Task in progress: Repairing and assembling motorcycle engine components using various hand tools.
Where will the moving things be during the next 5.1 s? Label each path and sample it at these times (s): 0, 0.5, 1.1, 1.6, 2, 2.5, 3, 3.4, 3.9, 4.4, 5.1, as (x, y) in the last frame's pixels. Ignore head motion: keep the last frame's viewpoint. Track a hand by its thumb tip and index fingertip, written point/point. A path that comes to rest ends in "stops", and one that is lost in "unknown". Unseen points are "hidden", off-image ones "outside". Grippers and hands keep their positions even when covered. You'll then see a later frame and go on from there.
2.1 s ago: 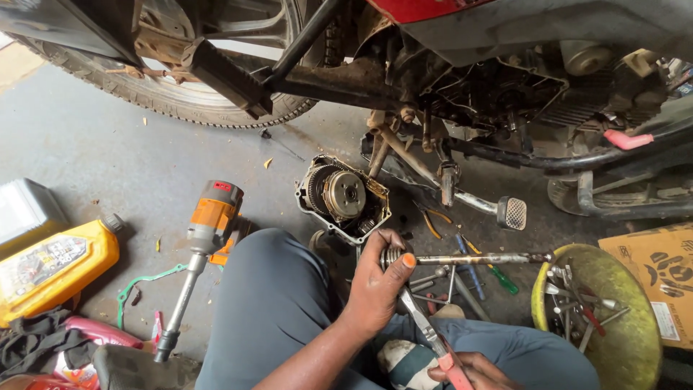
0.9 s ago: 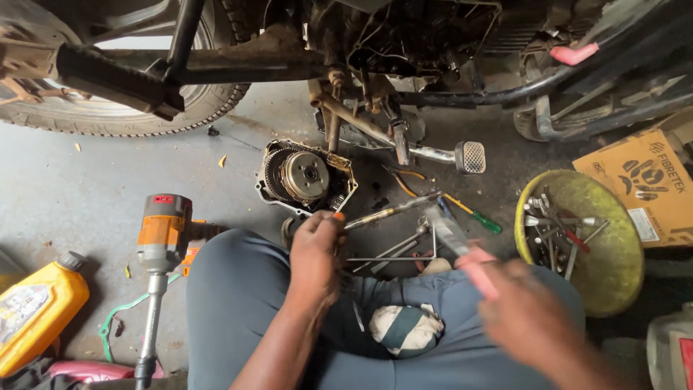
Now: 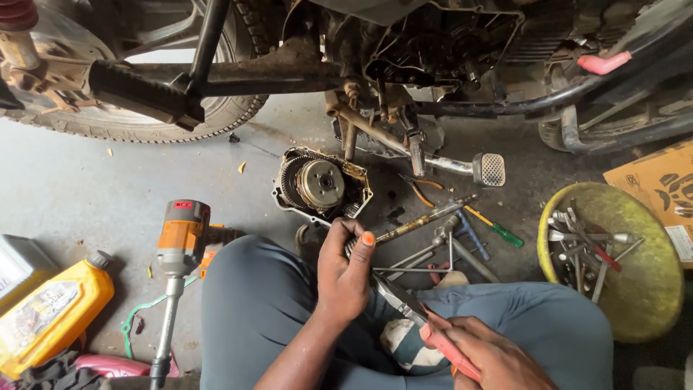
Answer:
steel gear shift shaft with lever arm: (412, 226) (410, 237) (411, 231) (411, 230) (404, 232) (403, 234) (396, 230) (389, 229) (375, 228) (365, 218) (360, 208)
red-handled combination pliers: (427, 323) (423, 321) (419, 312) (419, 308) (419, 308) (417, 308) (413, 308) (404, 307) (392, 303) (388, 310) (372, 302)
left hand: (371, 235)/(364, 242) (372, 245)/(367, 246) (372, 231)/(368, 241) (369, 236)/(371, 234) (366, 239)/(380, 232) (364, 241)/(376, 240) (361, 242)/(368, 240) (356, 242)/(364, 243) (347, 241)/(357, 241) (331, 234)/(340, 233) (319, 218)/(335, 220)
right hand: (463, 365)/(434, 328) (447, 355)/(432, 299) (443, 342)/(435, 297) (448, 343)/(441, 295) (449, 341)/(442, 294) (448, 338)/(441, 293) (441, 338)/(430, 304) (432, 334)/(423, 307) (414, 330)/(407, 299) (401, 345)/(393, 319) (390, 337)/(387, 290)

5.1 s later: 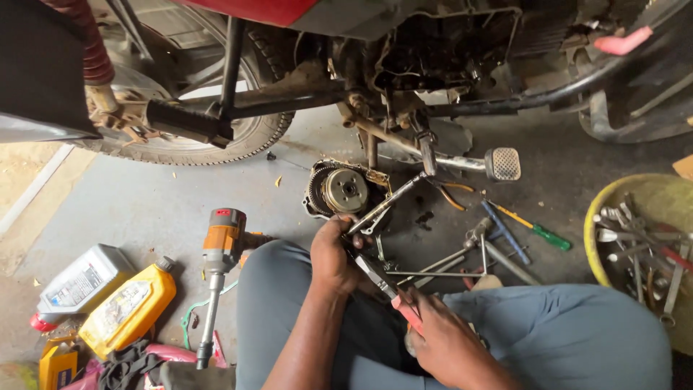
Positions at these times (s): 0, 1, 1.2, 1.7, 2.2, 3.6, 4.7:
steel gear shift shaft with lever arm: (379, 208) (408, 213) (396, 202) (418, 219) (419, 221) (419, 228) (465, 241)
red-handled combination pliers: (394, 296) (445, 292) (452, 287) (439, 294) (441, 287) (423, 288) hidden
small coiled return spring: hidden hidden hidden (371, 232) hidden (375, 233) (422, 241)
left hand: (342, 219)/(356, 220) (399, 237)/(393, 240) (390, 236)/(394, 223) (385, 228)/(382, 231) (377, 216)/(388, 230) (364, 210)/(389, 232) (403, 218)/(427, 237)
right hand: (412, 329)/(410, 285) (472, 322)/(473, 301) (474, 320)/(469, 290) (460, 334)/(473, 306) (467, 312)/(468, 291) (441, 314)/(461, 307) (430, 256)/(424, 223)

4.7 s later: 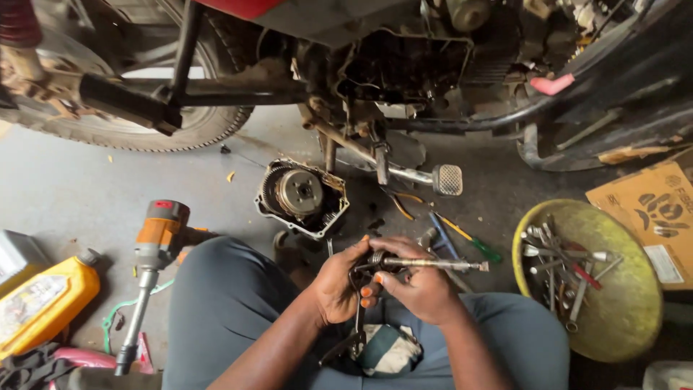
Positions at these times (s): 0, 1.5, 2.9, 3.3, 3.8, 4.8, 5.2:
steel gear shift shaft with lever arm: (417, 263) (418, 249) (420, 247) (422, 250) (423, 252) (417, 243) (414, 241)
small coiled return spring: (377, 260) (444, 241) (387, 250) (388, 253) (390, 253) (461, 226) (430, 237)
left hand: (360, 236)/(382, 256) (364, 227)/(403, 259) (364, 222)/(390, 255) (367, 224)/(392, 254) (368, 223)/(391, 256) (360, 220)/(399, 257) (360, 219)/(397, 252)
right hand: (383, 276)/(380, 243) (444, 249)/(453, 228) (394, 267)/(396, 234) (391, 269)/(394, 235) (390, 268)/(391, 239) (471, 244)/(481, 229) (428, 254)/(460, 211)

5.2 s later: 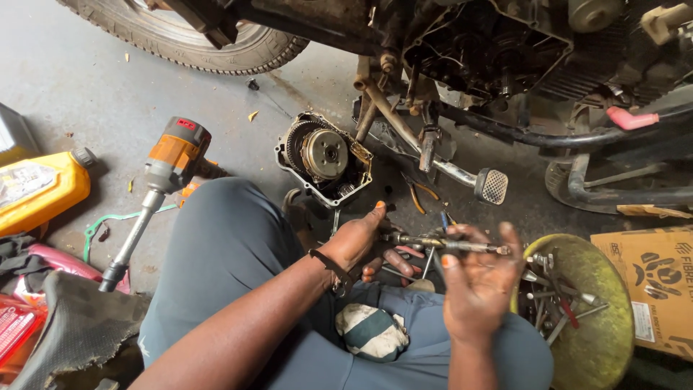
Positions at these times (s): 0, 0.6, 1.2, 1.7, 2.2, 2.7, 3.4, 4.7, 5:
steel gear shift shaft with lever arm: (433, 242) (439, 248) (441, 242) (441, 244) (439, 253) (441, 249) (443, 260) (382, 147) (387, 129)
small coiled return spring: (455, 244) (406, 241) (407, 242) (405, 241) (402, 249) (407, 246) (403, 254) (365, 176) (360, 153)
green and white striped rag: (371, 331) (371, 331) (371, 331) (371, 331) (371, 331) (371, 331) (371, 331) (371, 331) (356, 327)
left hand: (381, 202)/(408, 246) (384, 204)/(407, 239) (385, 204)/(409, 241) (383, 202)/(399, 245) (386, 205)/(400, 250) (383, 203)/(399, 247) (388, 205)/(401, 256) (347, 174)/(371, 174) (349, 156)/(364, 147)
right hand: (446, 260)/(497, 227) (404, 258)/(414, 226) (403, 254)/(411, 228) (401, 251)/(412, 229) (391, 259)/(403, 235) (404, 256)/(411, 235) (397, 266)/(407, 244) (372, 324)/(378, 297) (366, 339)/(362, 323)

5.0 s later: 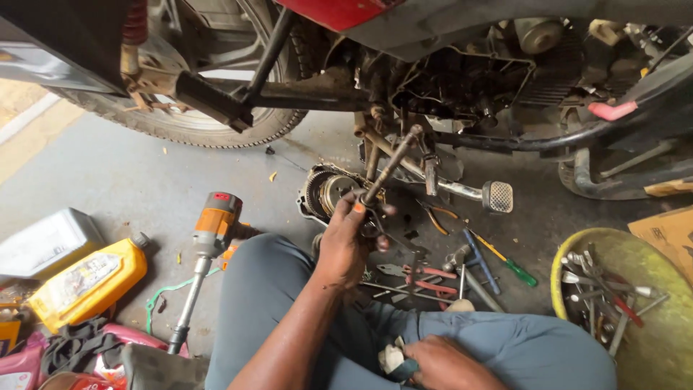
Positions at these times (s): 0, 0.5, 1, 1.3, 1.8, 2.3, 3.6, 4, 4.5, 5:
steel gear shift shaft with lever arm: (384, 175) (379, 185) (362, 183) (360, 182) (357, 180) (354, 178) (392, 212) (393, 210) (421, 226) (409, 208)
red-handled combination pliers: (418, 277) (418, 277) (418, 277) (448, 284) (489, 294) (523, 303) (423, 291) (420, 302) (429, 316) (426, 316)
small coiled return spring: (366, 200) hidden hidden hidden hidden hidden (354, 223) (355, 223) (360, 226) (366, 229)
green and white striped rag: (396, 361) (393, 347) (378, 321) (381, 328) (385, 339) (389, 348) stops
left hand: (357, 205)/(369, 194) (375, 208)/(374, 190) (358, 207)/(352, 196) (370, 219)/(372, 215) (410, 207)/(403, 211) (362, 205)/(360, 201) (331, 183)/(362, 214) (334, 184)/(362, 214) (356, 191)/(376, 224) (343, 197)/(374, 220)
right hand: (415, 374)/(407, 358) (393, 363)/(404, 341) (375, 319)/(382, 302) (387, 317)/(390, 286) (364, 259)/(366, 229) (512, 340)/(505, 323) (465, 353)/(441, 295) (456, 358)/(428, 314) (465, 383)/(434, 332) outside/(428, 336)

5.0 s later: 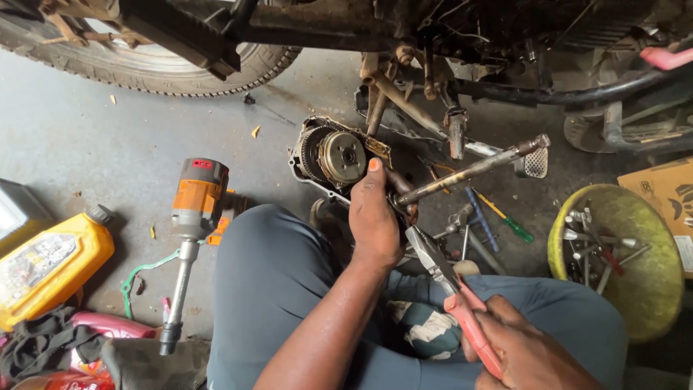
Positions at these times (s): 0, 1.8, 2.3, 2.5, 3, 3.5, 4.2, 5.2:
steel gear shift shaft with lever arm: (453, 179) (441, 184) (415, 161) (420, 161) (438, 176) (440, 169) (354, 143) hidden
red-handled combination pliers: (455, 292) (408, 281) (425, 280) (432, 279) (449, 278) (413, 267) (436, 236) (432, 235)
small coiled return spring: (397, 203) (391, 201) (384, 195) (388, 196) (387, 199) (389, 190) hidden hidden
left hand: (371, 163)/(406, 191) (344, 164)/(392, 192) (332, 155)/(378, 183) (336, 153)/(382, 185) (342, 161)/(387, 187) (344, 158)/(384, 188) (328, 145)/(323, 165) (387, 123)/(370, 105)
right hand: (484, 366)/(453, 310) (402, 345)/(395, 305) unknown

